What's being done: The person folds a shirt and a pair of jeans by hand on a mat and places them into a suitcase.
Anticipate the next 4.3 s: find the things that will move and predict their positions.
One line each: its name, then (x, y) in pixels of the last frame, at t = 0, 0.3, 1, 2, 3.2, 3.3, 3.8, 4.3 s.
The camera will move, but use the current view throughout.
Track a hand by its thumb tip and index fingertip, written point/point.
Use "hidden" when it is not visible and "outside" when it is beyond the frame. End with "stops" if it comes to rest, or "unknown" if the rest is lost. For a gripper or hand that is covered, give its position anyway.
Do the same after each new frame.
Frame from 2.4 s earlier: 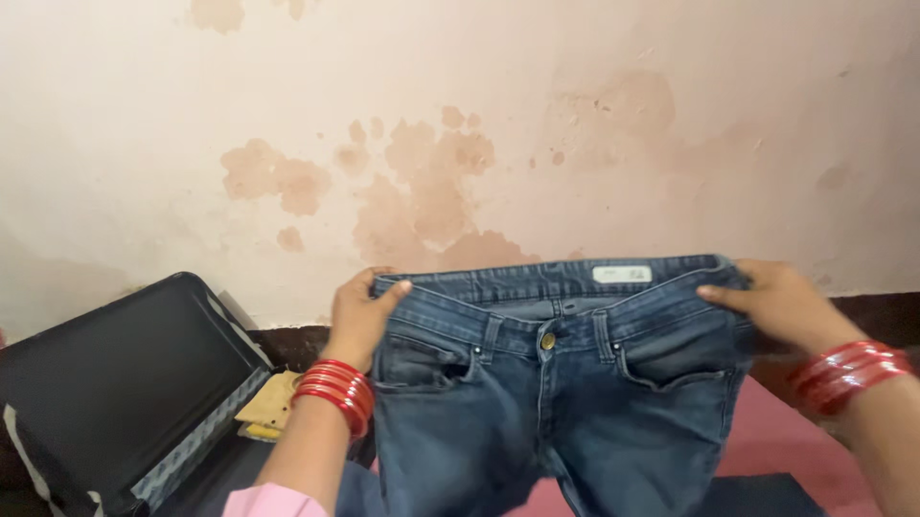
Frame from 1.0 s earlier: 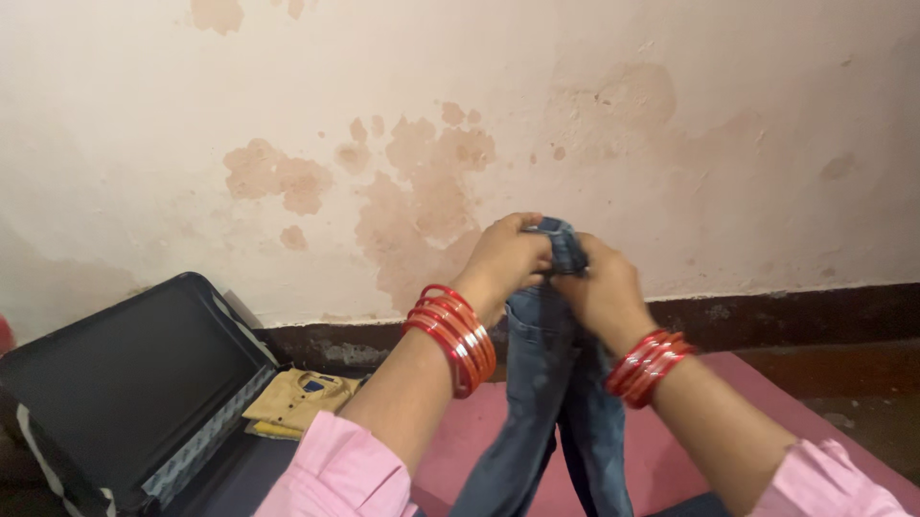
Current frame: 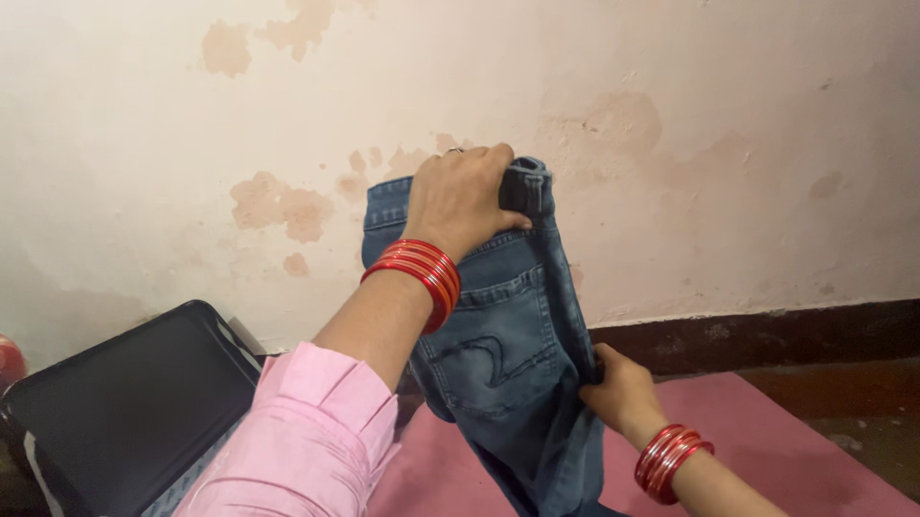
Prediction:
blue denim jeans: (517, 373) (522, 360) (588, 331) outside outside outside outside outside
left hand: (532, 225)/(499, 176) (518, 186)/(480, 140) (456, 172)/(404, 147) (460, 482)/(427, 452) outside outside outside outside
right hand: (587, 385)/(589, 348) (607, 387)/(612, 363) (661, 335)/(674, 330) (624, 490)/(612, 447) outside/(506, 516) outside/(504, 508) outside outside

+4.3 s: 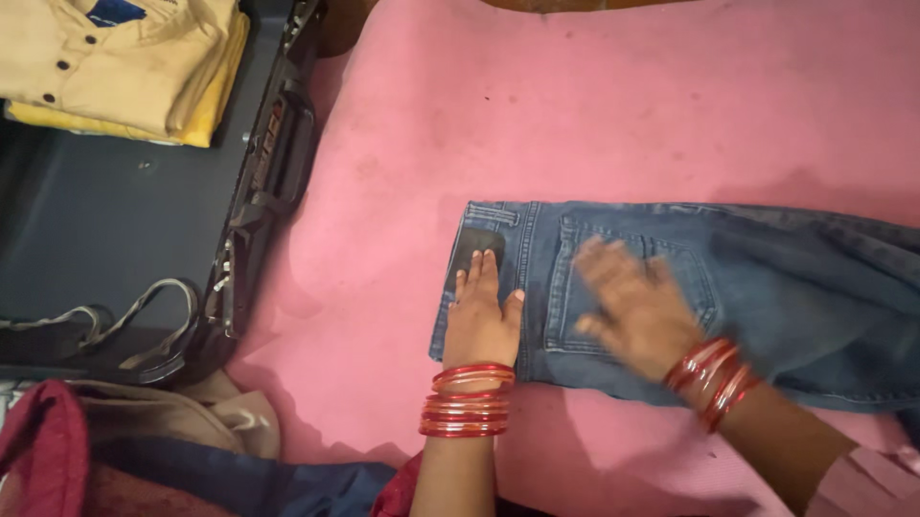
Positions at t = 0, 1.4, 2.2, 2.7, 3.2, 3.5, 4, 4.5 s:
blue denim jeans: (776, 302) (843, 327) (728, 342) (708, 344) (822, 377) (878, 465) hidden hidden
left hand: (519, 292)/(487, 251) (639, 413)/(670, 337) (438, 387)/(455, 355) (846, 354)/(884, 307) (758, 246)/(758, 220) unknown
right hand: (574, 331)/(575, 260) (897, 417)/outside (883, 448)/(900, 391) outside outside outside unknown

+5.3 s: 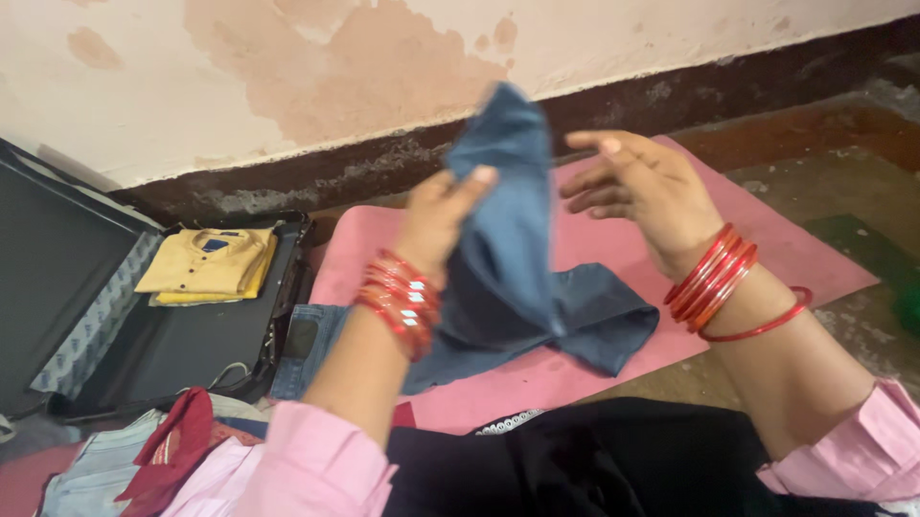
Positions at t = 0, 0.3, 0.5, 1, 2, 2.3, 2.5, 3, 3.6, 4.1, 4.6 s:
blue denim jeans: (489, 309) (456, 320) (434, 345) (425, 346) (433, 363) (418, 359) (419, 366) (432, 349) (495, 332) (531, 345) (558, 344)
left hand: (489, 171)/(498, 176) (349, 219)/(371, 221) (290, 295)/(295, 295) (287, 338)/(297, 329) (323, 329)/(340, 321) (314, 319)/(326, 311) (317, 321)/(321, 321) (322, 307)/(327, 297) (490, 224)/(506, 208) (527, 224)/(521, 210) (598, 240)/(595, 223)
right hand: (608, 153)/(581, 145) (635, 273)/(632, 279) (640, 346)/(645, 355) (537, 352)/(516, 338) (566, 362)/(590, 351) (567, 356)/(591, 341) (560, 349)/(566, 312) (548, 314)/(547, 304) (538, 236)/(520, 221) (580, 214)/(567, 200) (599, 211)/(587, 191)

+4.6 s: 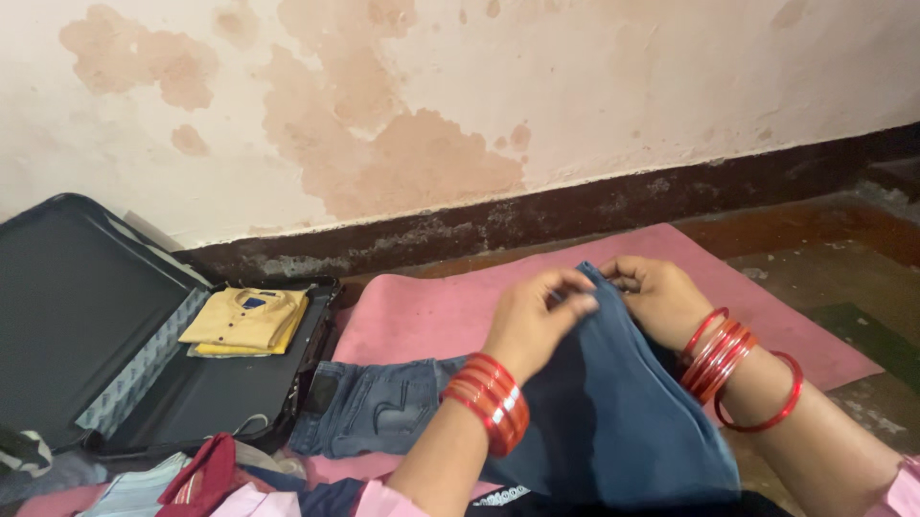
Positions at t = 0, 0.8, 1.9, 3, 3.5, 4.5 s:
blue denim jeans: (568, 409) (545, 385) (522, 410) (528, 425) (531, 399) (549, 417)
left hand: (600, 321)/(598, 306) (550, 266)/(553, 260) (445, 410)/(424, 385) stops
right hand: (605, 295)/(595, 278) (616, 294)/(615, 264) (640, 398)/(642, 399) (609, 349)/(617, 342) (627, 420)/(629, 407) (655, 350)/(658, 342)

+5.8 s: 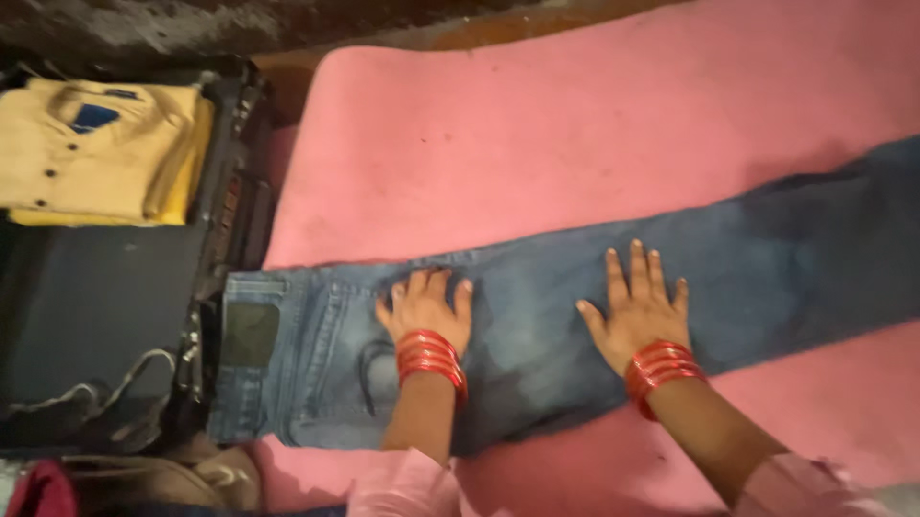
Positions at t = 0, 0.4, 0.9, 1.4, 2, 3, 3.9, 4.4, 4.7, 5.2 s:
blue denim jeans: (575, 323) (557, 324) (574, 317) (574, 317) (574, 317) (620, 290) (640, 300) (640, 300) (639, 308) (617, 292)
left hand: (464, 287)/(433, 261) (431, 254)/(407, 252) (419, 344)/(380, 290) (413, 364)/(378, 303) (421, 347)/(385, 292) (572, 331)/(544, 269) (569, 336)/(538, 270) (572, 338)/(534, 268) (574, 334)/(533, 263) (568, 322)/(526, 260)
right hand: (588, 299)/(625, 247) (579, 336)/(574, 267) (532, 313)/(532, 255) (556, 302)/(570, 243) (613, 296)/(648, 249) outside (691, 317)/(708, 262) (832, 221)/(857, 179) (799, 217)/(798, 199) (617, 333)/(638, 263)

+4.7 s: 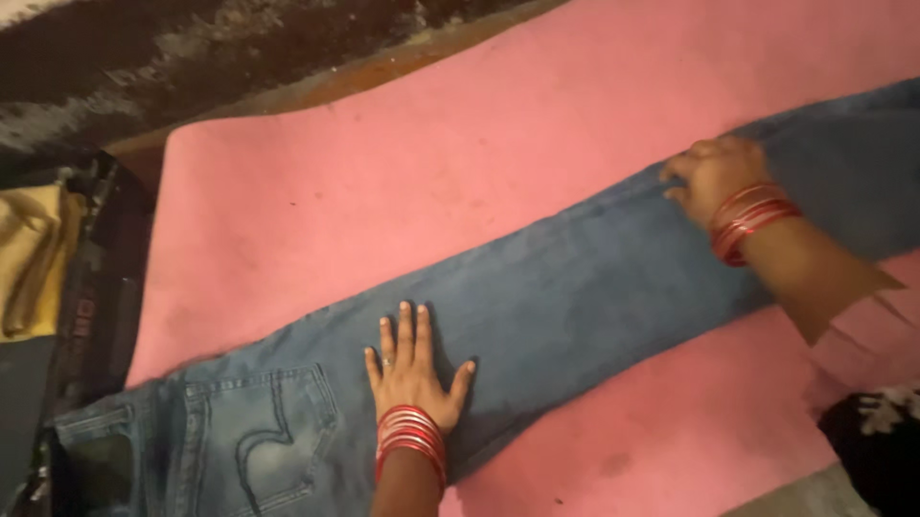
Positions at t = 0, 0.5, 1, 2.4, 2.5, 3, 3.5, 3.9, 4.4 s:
blue denim jeans: (532, 316) (503, 308) (508, 319) (542, 324) (533, 331) stops
left hand: (467, 360)/(414, 297) (460, 348)/(408, 295) (405, 312)/(368, 279) (560, 443)/(544, 389) (457, 418)/(419, 369) (356, 410)/(301, 368) stops
right hand: (669, 192)/(666, 174) (509, 349)/(518, 273) (744, 283)/(731, 236) (836, 188)/(888, 113) (720, 274)/(744, 201) (586, 242)/(634, 196) (443, 362)/(446, 296) (486, 307)/(523, 256) (509, 285)/(541, 226)

